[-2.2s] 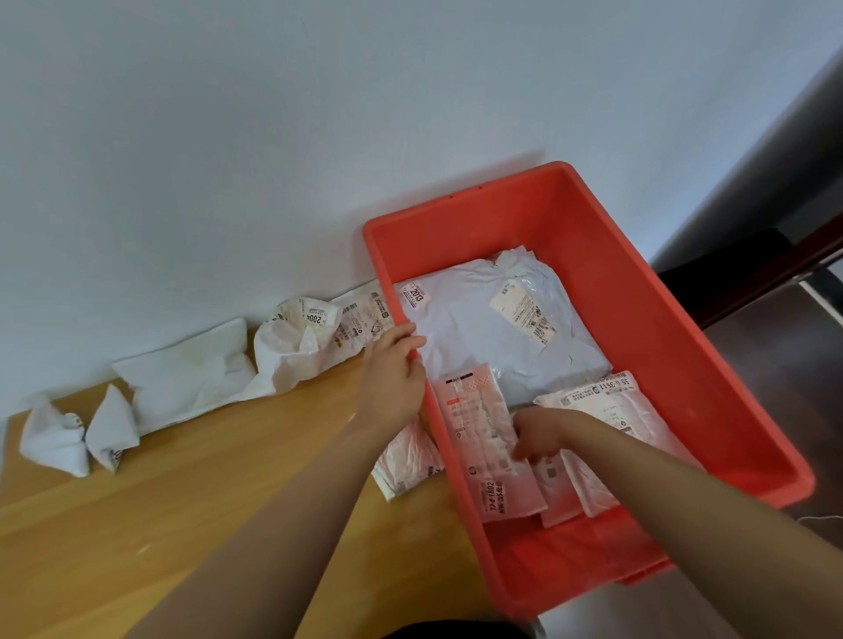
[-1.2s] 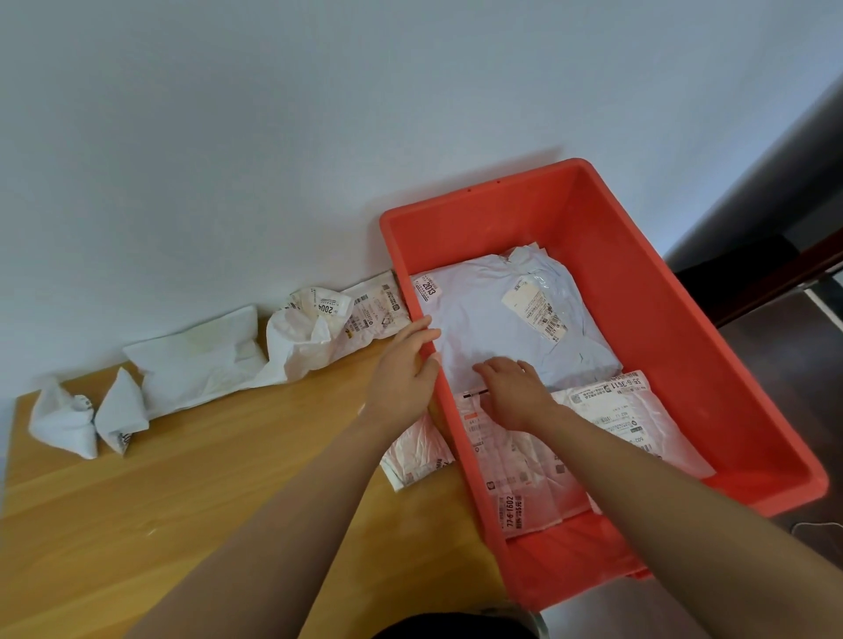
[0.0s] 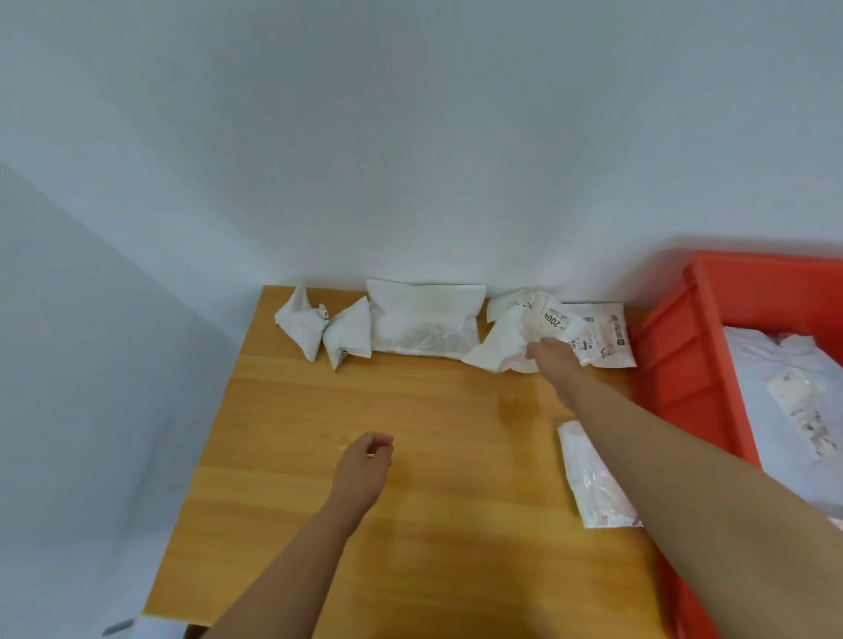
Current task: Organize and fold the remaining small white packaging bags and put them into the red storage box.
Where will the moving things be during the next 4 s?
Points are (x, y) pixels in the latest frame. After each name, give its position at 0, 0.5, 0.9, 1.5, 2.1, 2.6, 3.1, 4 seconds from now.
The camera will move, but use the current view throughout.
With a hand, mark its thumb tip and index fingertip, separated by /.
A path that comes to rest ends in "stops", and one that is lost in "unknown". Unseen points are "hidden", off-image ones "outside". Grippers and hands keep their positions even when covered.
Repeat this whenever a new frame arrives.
square white padded mailer labeled 2004: (524, 333) (466, 392) (465, 435) (462, 418) (463, 396) (423, 389) (426, 426) (439, 475)
left hand: (382, 442)/(394, 442) (407, 346)/(401, 327) (441, 380)/(444, 366) (383, 350)/(384, 384) (388, 376)/(403, 382) (355, 367)/(367, 364) (365, 432)/(367, 445) (406, 394)/(400, 411)
right hand: (528, 356)/(538, 344) (508, 388)/(496, 393) (527, 414)/(492, 406) (534, 398)/(532, 368) (543, 379)/(564, 360) (487, 429)/(483, 440) (524, 436)/(520, 439) (488, 414)/(485, 430)

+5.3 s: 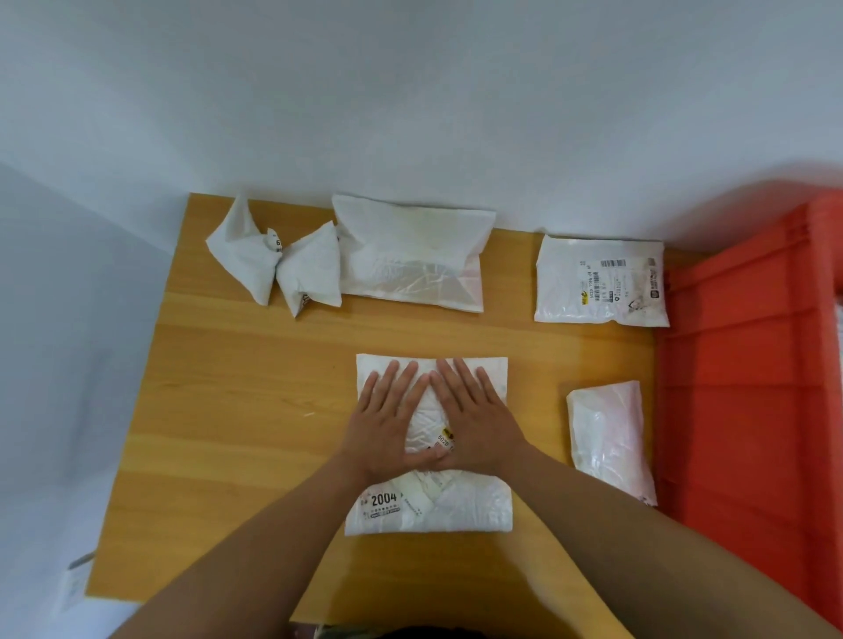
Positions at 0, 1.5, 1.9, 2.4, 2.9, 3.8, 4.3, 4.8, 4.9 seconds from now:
square white padded mailer labeled 2004: (431, 445) (431, 441) (430, 445) (431, 443) (431, 443) (429, 442) (431, 441) (454, 420) (451, 428)
left hand: (443, 447)/(422, 375) (434, 427)/(416, 376) (437, 427)/(414, 373) (436, 500)/(409, 419) (437, 497)/(409, 421) (438, 440)/(417, 375) (444, 434)/(424, 369) (411, 403)/(383, 387) (408, 408)/(381, 399)
right hand: (417, 458)/(436, 372) (415, 447)/(436, 371) (418, 440)/(439, 375) (426, 514)/(446, 420) (425, 508)/(446, 419) (426, 456)/(439, 376) (426, 449)/(441, 369) (467, 390)/(483, 347) (462, 408)/(484, 361)

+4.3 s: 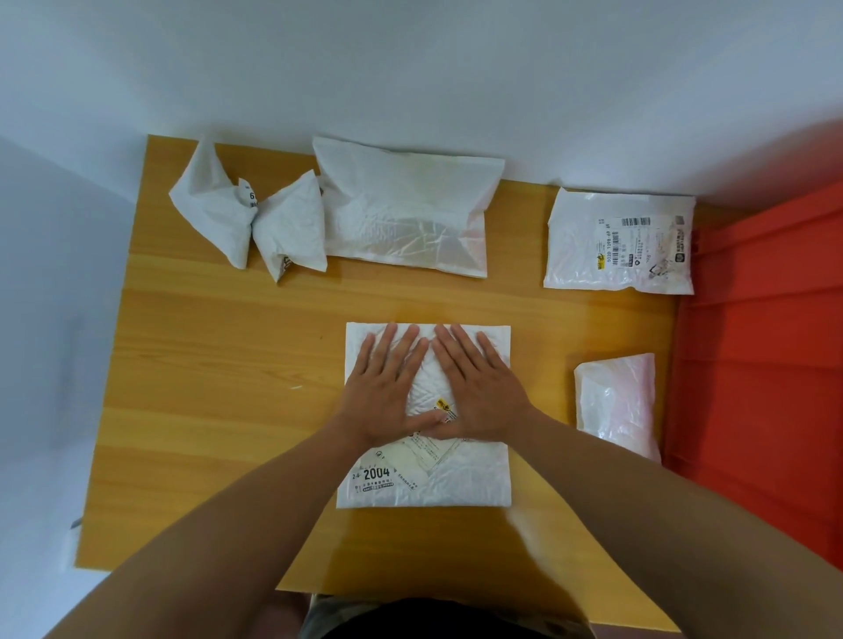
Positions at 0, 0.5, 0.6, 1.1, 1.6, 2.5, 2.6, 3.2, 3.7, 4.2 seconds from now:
square white padded mailer labeled 2004: (427, 415) (452, 394) (449, 402) (460, 418) (464, 415) (457, 408) (455, 407) (452, 404) (459, 414) (457, 415)
left hand: (441, 408)/(420, 338) (406, 376)/(375, 357) (403, 381)/(374, 371) (443, 419)/(440, 359) (444, 419)/(441, 358) (441, 416)/(443, 360) (442, 415)/(443, 359) (443, 416)/(443, 358) (450, 447)/(438, 365) (450, 434)/(426, 361)
right hand: (422, 424)/(438, 339) (467, 363)/(486, 315) (461, 382)/(485, 330) (455, 418)/(471, 359) (457, 453)/(505, 378) (447, 438)/(482, 373) (444, 438)/(477, 370) (440, 437)/(473, 369) (466, 472)/(496, 383) (464, 464)/(493, 383)

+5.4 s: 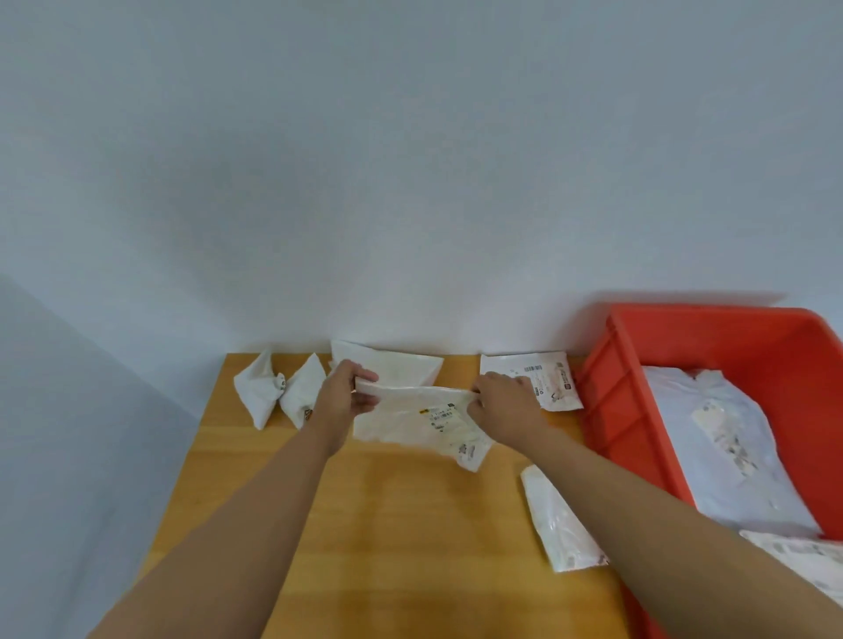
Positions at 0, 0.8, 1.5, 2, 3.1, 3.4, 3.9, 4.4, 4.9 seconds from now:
square white padded mailer labeled 2004: (421, 419) (419, 522) (418, 520) (418, 521) (419, 524) (418, 524) (417, 521) (417, 519) (446, 414)
left hand: (358, 370)/(372, 379) (381, 506)/(368, 481) (411, 503)/(392, 463) (421, 522)/(399, 478) (417, 555)/(384, 507) (417, 556)/(384, 509) (389, 513)/(362, 477) (354, 508)/(358, 514) (362, 408)/(372, 399)
right hand: (477, 398)/(476, 399) (457, 545)/(449, 490) (423, 515)/(424, 464) (421, 512)/(430, 466) (424, 564)/(441, 497) (423, 563)/(440, 495) (448, 515)/(464, 473) (478, 503)/(474, 512) (543, 431)/(526, 417)

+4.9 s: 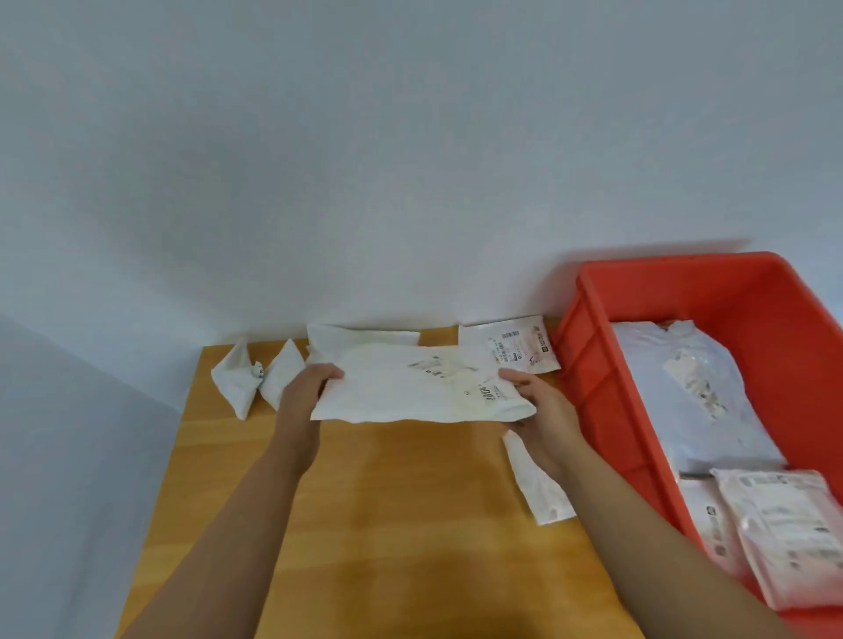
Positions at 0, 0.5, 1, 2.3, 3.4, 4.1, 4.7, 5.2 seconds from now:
square white padded mailer labeled 2004: (419, 385) (522, 344) (711, 343) (656, 375) (670, 370) stops
puffy rectangular white mailer: (358, 337) (358, 337) (358, 337) (358, 337) (361, 358) (386, 383) (398, 455) (396, 495)
left hand: (334, 387)/(343, 377) (448, 319)/(445, 284) (608, 321)/(616, 326) (650, 416)/(637, 378) (351, 498)/(314, 474) (350, 490)/(313, 470) (343, 451)/(345, 440) (346, 480)/(316, 462)
right hand: (516, 394)/(498, 381) (618, 377)/(611, 365) (729, 419)/(748, 416) (667, 434)/(696, 442) (399, 397)/(421, 386) (443, 423)/(444, 413) (464, 436)/(458, 439) (443, 457)/(461, 434)

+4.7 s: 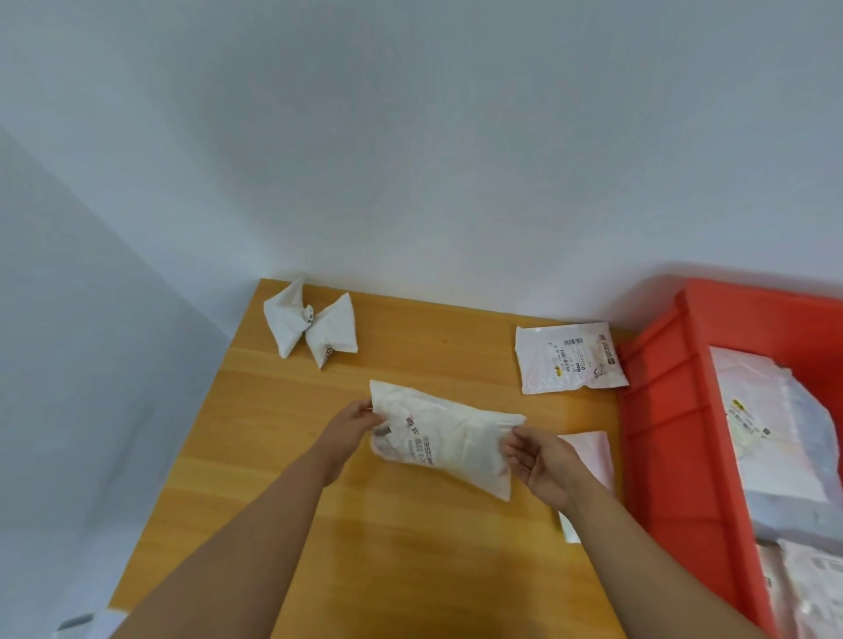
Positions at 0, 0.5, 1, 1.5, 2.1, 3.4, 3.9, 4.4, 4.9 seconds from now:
puffy rectangular white mailer: (443, 437) (428, 475) (427, 467) (429, 464) stops
left hand: (384, 418)/(387, 407) (380, 446)/(352, 421) (430, 502)/(418, 446) (431, 512)/(423, 446) (430, 511)/(423, 444) (421, 471)/(401, 428) (422, 485)/(395, 434) (425, 494)/(409, 436) (425, 491)/(417, 441)
right hand: (512, 434)/(506, 436) (482, 449)/(504, 429) (423, 507)/(438, 448) (428, 505)/(438, 447) (430, 507)/(436, 441) (409, 502)/(401, 452) (408, 505)/(402, 456) (412, 501)/(420, 437) (428, 504)/(437, 443)

